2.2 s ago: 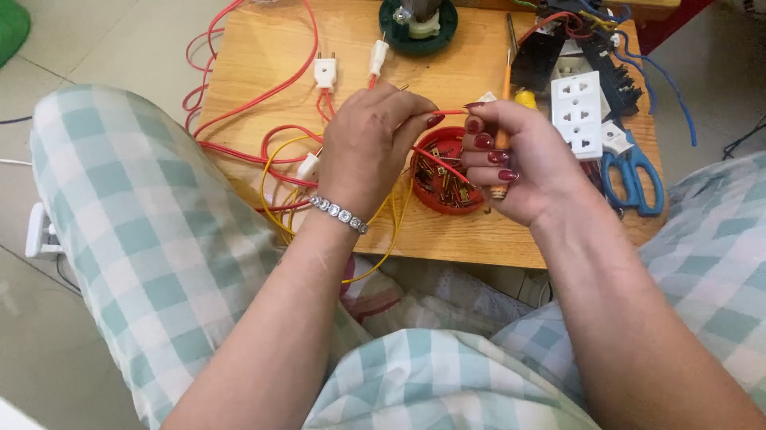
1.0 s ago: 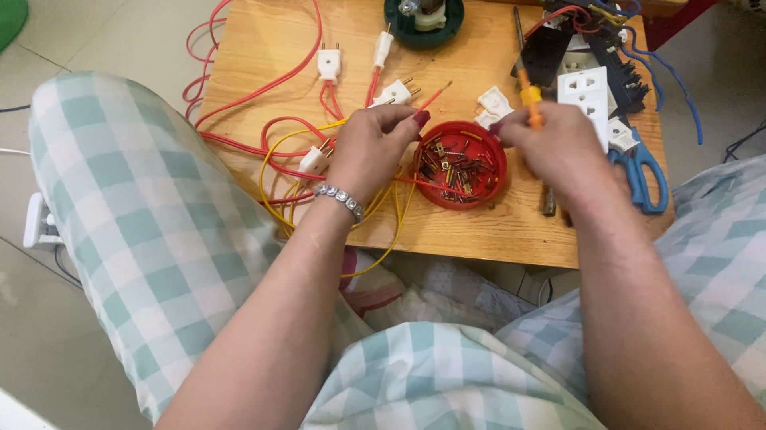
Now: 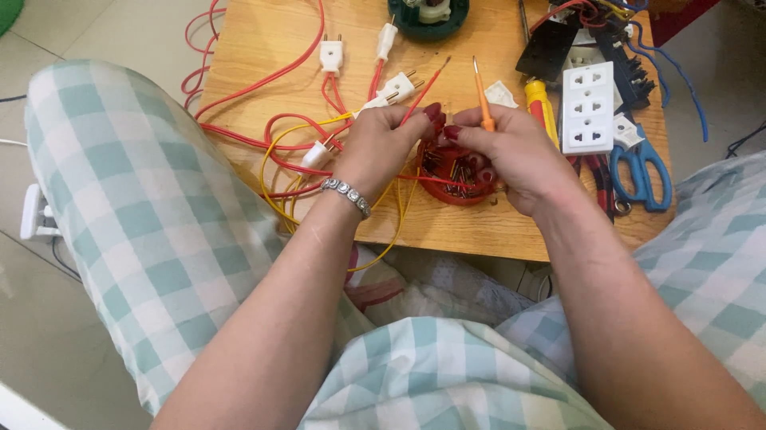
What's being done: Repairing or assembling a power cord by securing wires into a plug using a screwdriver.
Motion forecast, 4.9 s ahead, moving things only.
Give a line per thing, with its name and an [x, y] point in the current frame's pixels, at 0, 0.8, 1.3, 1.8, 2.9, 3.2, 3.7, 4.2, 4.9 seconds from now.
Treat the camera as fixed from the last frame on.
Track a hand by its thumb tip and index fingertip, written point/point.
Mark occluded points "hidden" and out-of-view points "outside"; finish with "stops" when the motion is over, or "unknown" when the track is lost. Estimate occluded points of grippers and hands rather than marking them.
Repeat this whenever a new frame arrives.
orange tester screwdriver: [487, 119] [438, 138] [435, 137] [437, 146] [439, 138] [449, 143] [453, 140] [447, 143] [442, 140]
brass plug pin with screw terminal: [440, 125] [404, 115] [407, 115] [407, 123] stops
left hand: [426, 127]/[434, 129] [398, 102]/[394, 100] [403, 106]/[405, 100] [400, 116]/[406, 114] [401, 115]/[406, 115] [399, 113]/[403, 112] [400, 115]/[405, 115] [402, 113]/[405, 113] [409, 114]/[411, 112]
right hand: [456, 134]/[454, 126] [455, 158]/[436, 134] [450, 151]/[439, 131] [446, 165]/[427, 137] [455, 152]/[433, 139] [454, 158]/[436, 133] [457, 157]/[438, 135] [459, 158]/[441, 135] [461, 152]/[449, 149]

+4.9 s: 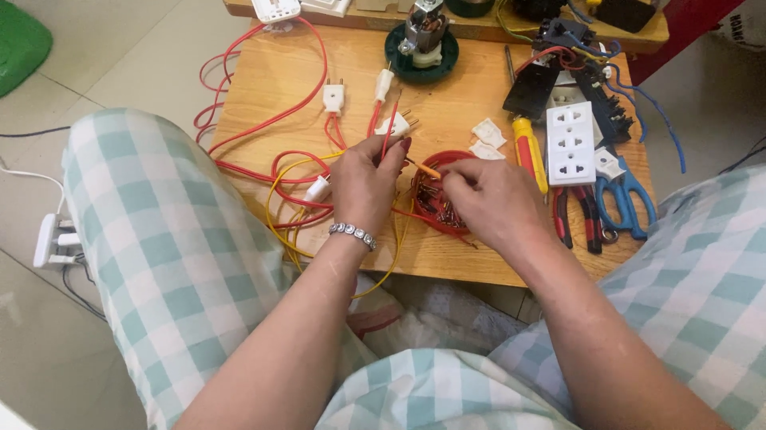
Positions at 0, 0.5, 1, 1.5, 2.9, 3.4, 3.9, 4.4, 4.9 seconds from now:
orange tester screwdriver: [433, 173] [435, 172] [429, 170] [442, 176] [444, 168] stops
brass plug pin with screw terminal: [405, 156] [401, 153] [401, 153] [404, 153] [354, 119] [372, 124] stops
left hand: [402, 148]/[404, 145] [395, 147]/[399, 141] [394, 147]/[399, 143] [398, 145]/[402, 144] [342, 113]/[344, 111] [360, 120]/[366, 115] [362, 122]/[369, 114] [365, 121]/[372, 113] [366, 117]/[375, 111]
right hand: [451, 185]/[440, 180] [453, 190]/[431, 169] [455, 188]/[429, 171] [452, 193]/[430, 169] [412, 175]/[409, 166] [413, 174]/[411, 171] stops

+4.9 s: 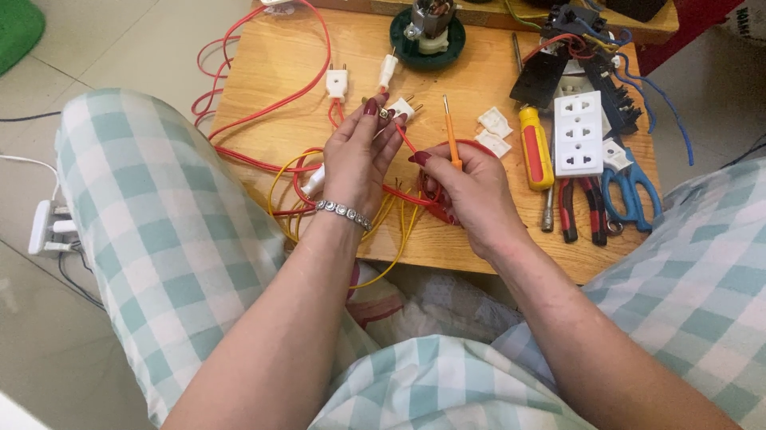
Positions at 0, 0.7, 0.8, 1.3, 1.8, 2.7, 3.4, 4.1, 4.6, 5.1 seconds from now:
brass plug pin with screw terminal: [382, 112] [386, 111] [386, 112] [385, 115] [392, 111] [399, 105] [403, 109] [413, 106] stops
left hand: [371, 103]/[380, 98] [374, 99]/[384, 93] [375, 99]/[387, 96] [374, 107]/[381, 103] [389, 112]/[376, 83] [402, 114]/[388, 72] [398, 105]/[394, 65] [416, 128]/[404, 72] [411, 129]/[403, 75] [420, 125]/[403, 87]
right hand: [420, 159]/[419, 161] [429, 157]/[419, 162] [429, 158]/[419, 162] [426, 156]/[419, 160] [425, 153]/[419, 163] [427, 155]/[419, 163] [427, 151]/[425, 162] [439, 145]/[430, 156] [436, 148]/[431, 154] [426, 155]/[426, 157]

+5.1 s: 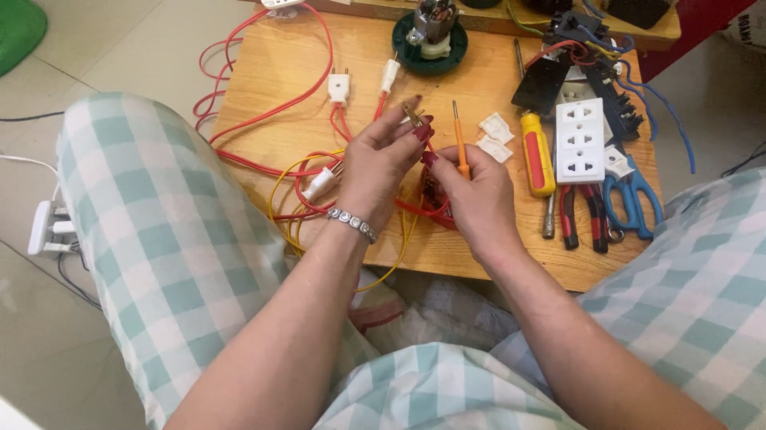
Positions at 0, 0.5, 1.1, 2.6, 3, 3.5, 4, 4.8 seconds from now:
orange tester screwdriver: [462, 158] [459, 159] [472, 149] [504, 135] [504, 133] [500, 137] stops
red two-core wire with stripped ends: [407, 208] [414, 213] [410, 204] [404, 234] stops
brass plug pin with screw terminal: [413, 117] [417, 116] [399, 100] [462, 148] [460, 147] [456, 144] stops
left hand: [423, 133]/[407, 95] [426, 137]/[409, 106] [405, 120]/[391, 94] [440, 164]/[451, 152] [441, 163]/[451, 154] [439, 161]/[448, 152] [441, 159]/[446, 151] [438, 154]/[443, 152]
right hand: [429, 164]/[428, 165] [428, 167]/[425, 170] [440, 148]/[440, 157] [475, 133]/[478, 144] [474, 132]/[476, 143] [471, 127]/[472, 140] stops

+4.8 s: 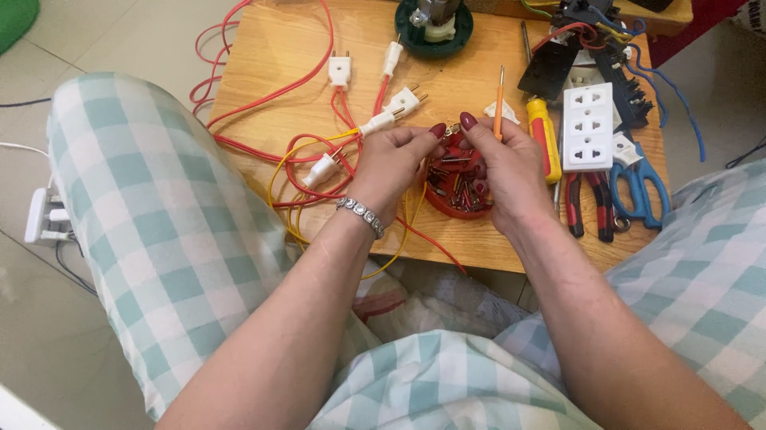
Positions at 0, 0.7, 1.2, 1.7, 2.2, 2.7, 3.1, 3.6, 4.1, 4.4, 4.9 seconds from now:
orange tester screwdriver: [498, 124] [501, 120] [501, 122] [467, 141] [445, 144] [447, 142] [446, 142] [447, 142] [450, 144] [454, 153] [456, 157]
red two-core wire with stripped ends: [405, 223] [404, 222] [404, 221] [403, 209] stops
brass plug pin with screw terminal: [454, 129] [457, 125] [456, 125] [424, 103] [418, 103] [421, 105] [422, 106] [423, 107] [425, 110] stops
left hand: [436, 141]/[442, 139] [448, 142]/[450, 136] [445, 144]/[449, 133] [405, 125]/[413, 112] [395, 126]/[407, 111] [397, 127]/[409, 114] [398, 127]/[410, 115] [398, 126]/[410, 113] [399, 127]/[412, 117] [400, 123]/[415, 113] [404, 122]/[417, 112]
right hand: [466, 115]/[469, 131] [471, 114]/[474, 129] [473, 114]/[475, 127] [464, 160]/[459, 114] [457, 168]/[440, 136] [457, 165]/[441, 135] [458, 165]/[443, 135] [461, 163]/[446, 135] [466, 156]/[445, 136] [460, 144]/[447, 141] [455, 152]/[443, 142]

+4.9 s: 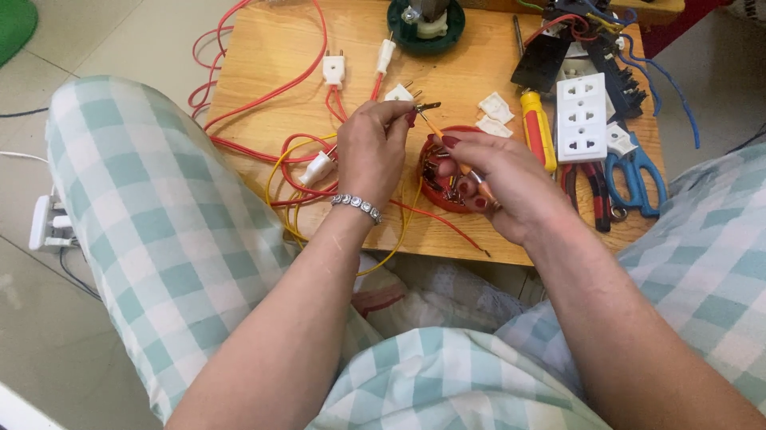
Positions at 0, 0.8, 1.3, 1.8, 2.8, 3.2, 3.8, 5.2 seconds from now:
orange tester screwdriver: [455, 153] [456, 164] [462, 161] [458, 149] [502, 107] [497, 109] [500, 109] [435, 135]
brass plug pin with screw terminal: [429, 106] [429, 109] [433, 110] [440, 106] [467, 121] [462, 127] [466, 130] [413, 86]
left hand: [403, 119]/[415, 109] [402, 122]/[413, 112] [404, 122]/[419, 112] [412, 120]/[426, 107] [445, 134]/[450, 128] [437, 130]/[448, 136] [454, 143]/[458, 135] [396, 99]/[401, 88]
right hand: [454, 148]/[442, 138] [454, 148]/[442, 144] [459, 143]/[436, 142] [454, 145]/[443, 140] [481, 114]/[480, 123] [475, 116]/[477, 129] [476, 116]/[479, 131] [449, 155]/[435, 128]

